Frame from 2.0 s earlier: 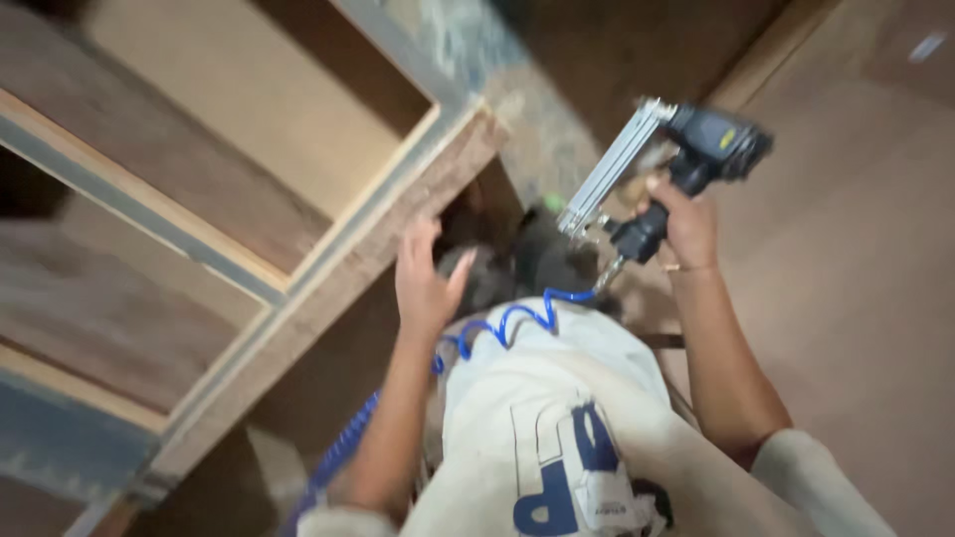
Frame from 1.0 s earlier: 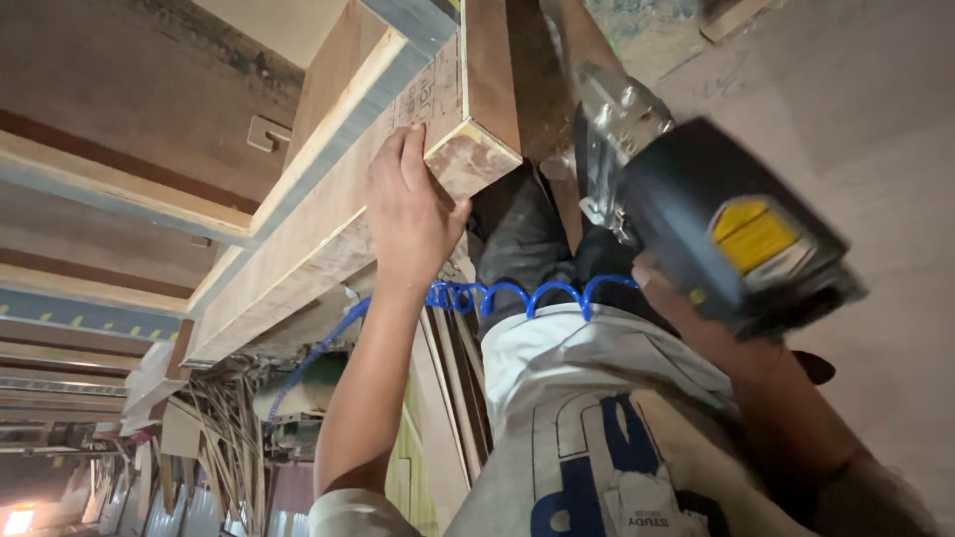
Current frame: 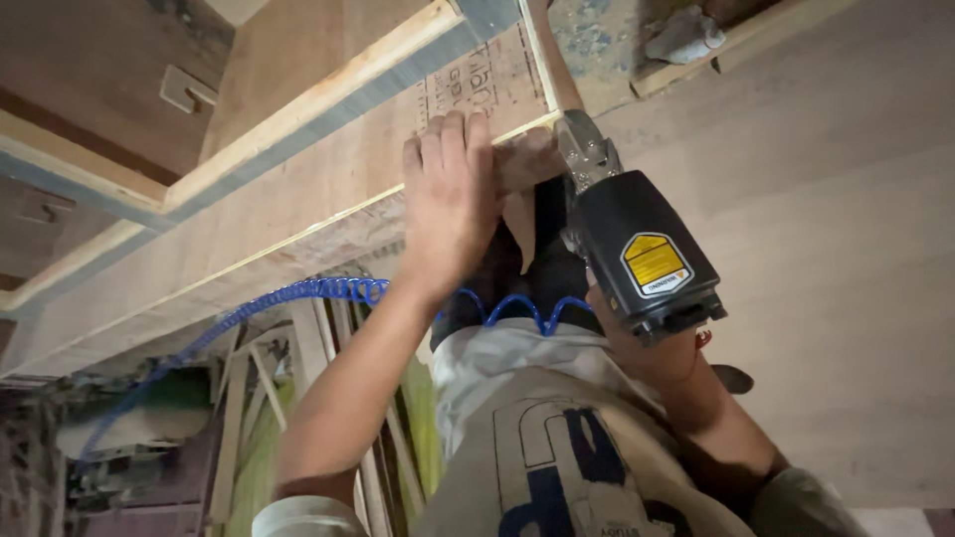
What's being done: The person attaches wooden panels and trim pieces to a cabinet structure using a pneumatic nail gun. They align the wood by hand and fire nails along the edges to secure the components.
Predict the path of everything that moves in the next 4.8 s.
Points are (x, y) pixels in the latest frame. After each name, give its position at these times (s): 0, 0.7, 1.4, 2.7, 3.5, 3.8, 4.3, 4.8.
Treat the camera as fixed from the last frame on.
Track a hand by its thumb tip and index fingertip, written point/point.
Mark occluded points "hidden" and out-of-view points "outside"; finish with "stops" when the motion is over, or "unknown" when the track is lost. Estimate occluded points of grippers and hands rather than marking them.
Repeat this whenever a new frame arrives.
black pneumatic nail gun: (627, 236) (631, 230) (614, 234) (669, 319) (642, 302) (635, 298) (573, 308) (600, 299)
blue coiled air hose: (358, 289) (368, 293) (360, 287) (484, 298) (509, 292) (507, 290) (465, 285) (438, 291)
left hand: (502, 195)/(483, 115) (509, 167)/(493, 109) (500, 169)/(493, 107) (325, 274)/(227, 222) (254, 299)/(215, 246) (252, 299)/(214, 247) (262, 296)/(215, 248) (280, 294)/(235, 244)
right hand: (596, 286)/(595, 271) (596, 280)/(601, 258) (597, 259)/(661, 193) (618, 311)/(638, 284) (592, 322)/(646, 271) (587, 330)/(652, 266) (566, 353)/(614, 257) (589, 342)/(639, 262)

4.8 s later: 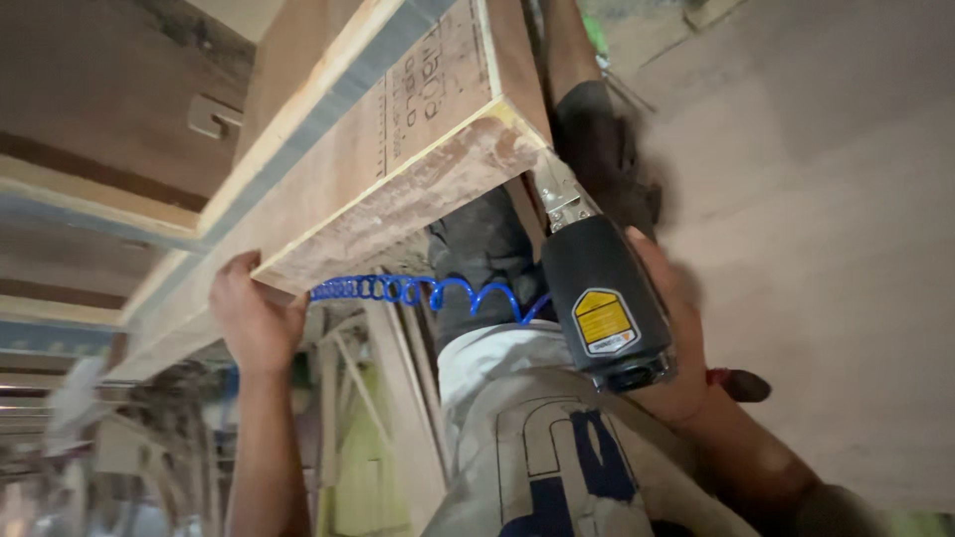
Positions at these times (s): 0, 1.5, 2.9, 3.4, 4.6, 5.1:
black pneumatic nail gun: (594, 283) (647, 252) (607, 274) (635, 257) (567, 294) (510, 298)
blue coiled air hose: (410, 289) (397, 298) (406, 301) (426, 298) (368, 328) (376, 339)
left hand: (307, 294)/(255, 253) (322, 287)/(271, 254) (338, 294)/(274, 258) (341, 293)/(278, 262) (320, 295)/(257, 263) (323, 293)/(256, 266)
right hand: (586, 332)/(636, 238) (609, 295)/(641, 239) (578, 310)/(588, 247) (595, 306)/(585, 283) (533, 352)/(524, 321) (490, 340)/(475, 308)

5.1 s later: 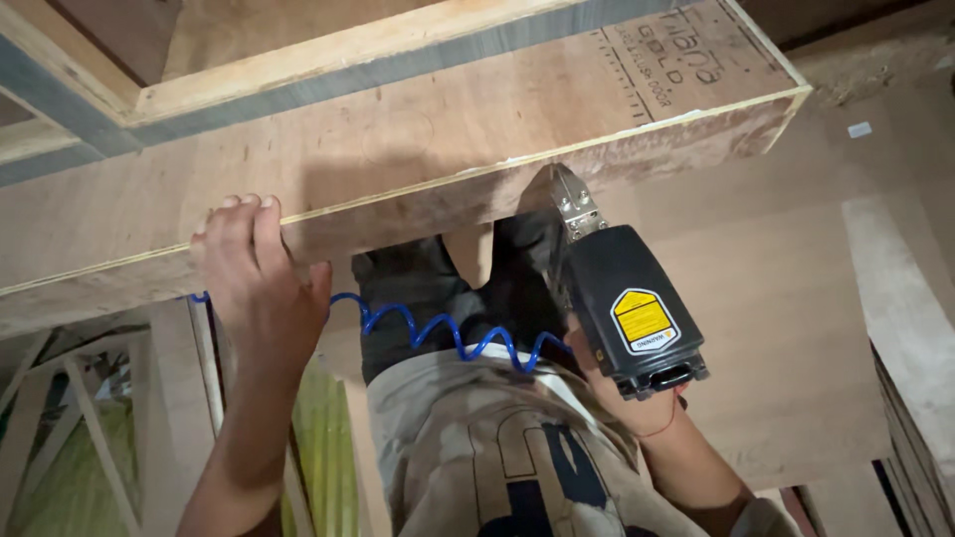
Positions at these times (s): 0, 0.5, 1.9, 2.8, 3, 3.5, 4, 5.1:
black pneumatic nail gun: (621, 289) (618, 286) (548, 303) (530, 326) (488, 333) (487, 326) (480, 321) (422, 342)
blue coiled air hose: (415, 327) (424, 330) (374, 337) (312, 355) (288, 362) (283, 362) (280, 362) (252, 370)
left hand: (323, 263)/(275, 201) (320, 262)/(282, 205) (330, 251)/(294, 195) (223, 296)/(97, 227) (200, 303)/(118, 240) (209, 297)/(124, 238) (198, 290)/(126, 239) (200, 289)/(152, 233)
right hand: (574, 332)/(577, 297) (577, 327)/(576, 301) (512, 332)/(510, 288) (475, 361)/(480, 333) (445, 363)/(446, 331) (439, 358)/(446, 322) (440, 353)/(435, 326) (388, 369)/(382, 324)

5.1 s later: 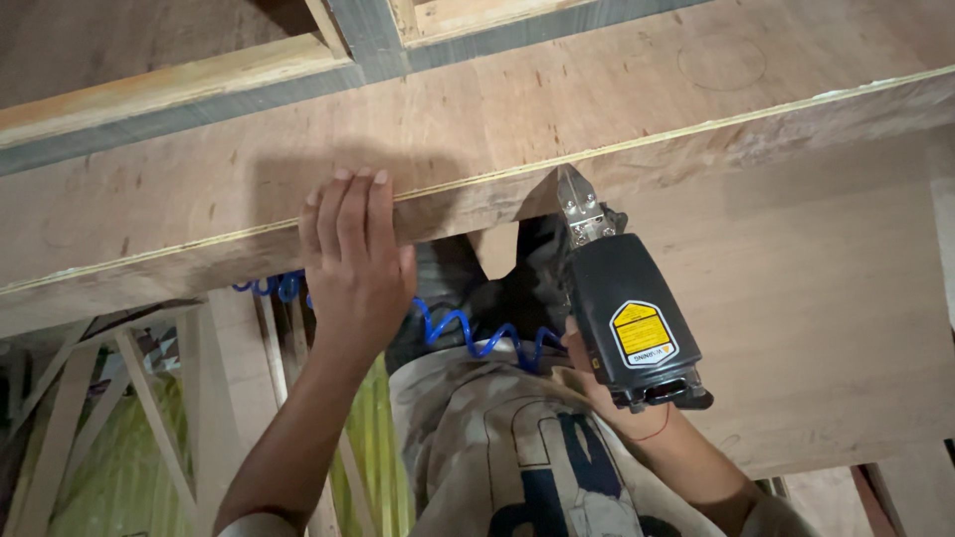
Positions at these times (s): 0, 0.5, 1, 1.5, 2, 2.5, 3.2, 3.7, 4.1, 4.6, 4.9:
black pneumatic nail gun: (621, 298) (600, 302) (605, 290) (670, 299) (600, 308) (528, 317) (527, 309) (465, 339) (445, 332) (472, 345) (376, 354)
blue coiled air hose: (436, 325) (431, 327) (418, 326) (416, 329) (371, 336) (319, 348) (316, 351) (285, 359) (269, 360) (271, 363) (217, 371)
left hand: (396, 240)/(381, 174) (398, 243)/(381, 176) (404, 231)/(388, 166) (344, 253)/(306, 173) (330, 260)/(264, 191) (214, 274)/(166, 215) (217, 271)/(167, 212) (193, 285)/(106, 227) (195, 287)/(117, 229) (203, 286)/(113, 224) (151, 299)/(56, 239)
right hand: (575, 327)/(578, 279) (559, 329)/(562, 282) (564, 317)/(568, 274) (601, 333)/(608, 295) (540, 340)/(541, 305) (476, 347)/(492, 293) (485, 336)/(479, 304) (426, 354)/(425, 319) (410, 351)/(401, 310) (419, 361)/(429, 313) (347, 377)/(337, 334)

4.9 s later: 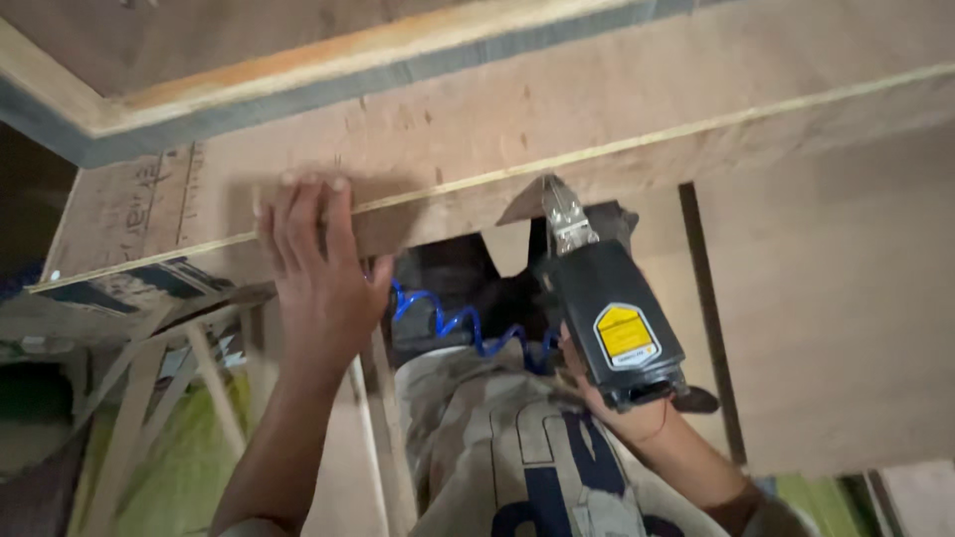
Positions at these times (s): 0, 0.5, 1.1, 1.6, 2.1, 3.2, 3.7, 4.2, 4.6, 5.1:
black pneumatic nail gun: (604, 303) (598, 304) (596, 305) (597, 299) (661, 316) (534, 324) (522, 317) (554, 310) (551, 309) (509, 331)
blue coiled air hose: (445, 321) (428, 320) (427, 322) (424, 324) (430, 325) (340, 347) (323, 353) (333, 349) (332, 349) (327, 357)
left hand: (387, 251)/(347, 183) (382, 255)/(352, 187) (385, 255)/(353, 187) (382, 248)/(347, 184) (369, 237)/(345, 173) (267, 274)/(202, 217) (276, 283)/(213, 216) (275, 279)/(214, 217) (276, 283)/(212, 215) (285, 280)/(222, 211)
right hand: (567, 328)/(567, 284) (554, 330)/(553, 285) (552, 331)/(553, 291) (556, 321)/(556, 283) (589, 339)/(597, 317) (486, 351)/(489, 326) (468, 346)/(477, 328) (492, 344)/(498, 340) (485, 345)/(486, 346) (466, 367)/(468, 335)

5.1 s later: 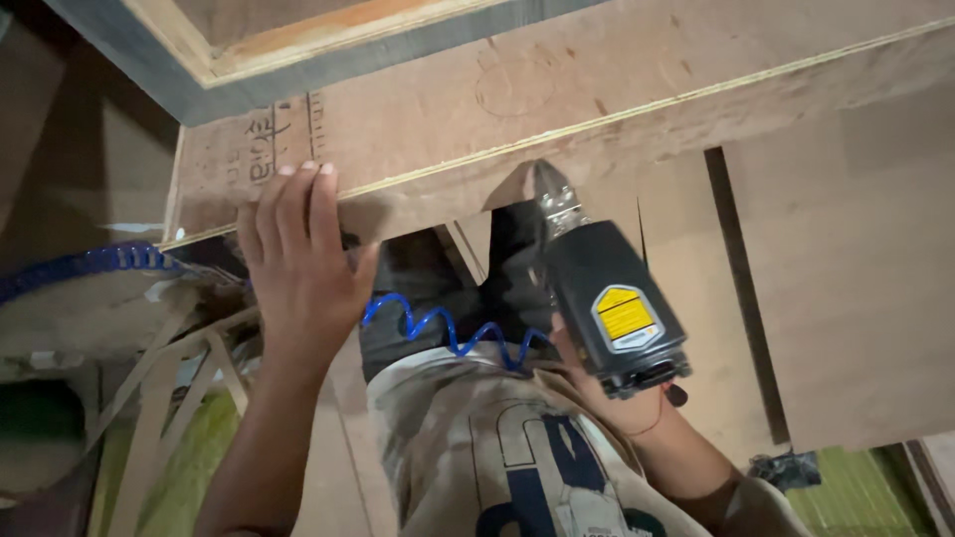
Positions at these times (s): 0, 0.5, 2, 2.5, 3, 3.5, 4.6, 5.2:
black pneumatic nail gun: (603, 286) (577, 283) (485, 316) (480, 312) (488, 310) (472, 314) (542, 293) (393, 331)
blue coiled air hose: (418, 322) (400, 324) (175, 286) (168, 280) (174, 283) (163, 285) (141, 334) (123, 317)
left hand: (378, 245)/(330, 169) (377, 250)/(332, 167) (308, 261)/(263, 197) (310, 261)/(269, 198) (314, 264)/(271, 198) (314, 261)/(270, 196) (297, 261)/(233, 194) (206, 199)/(217, 172)
right hand: (559, 326)/(560, 293) (533, 317)/(537, 271) (451, 343)/(445, 297) (446, 345)/(438, 300) (451, 337)/(451, 287) (443, 341)/(444, 282) (483, 337)/(492, 294) (350, 362)/(351, 348)

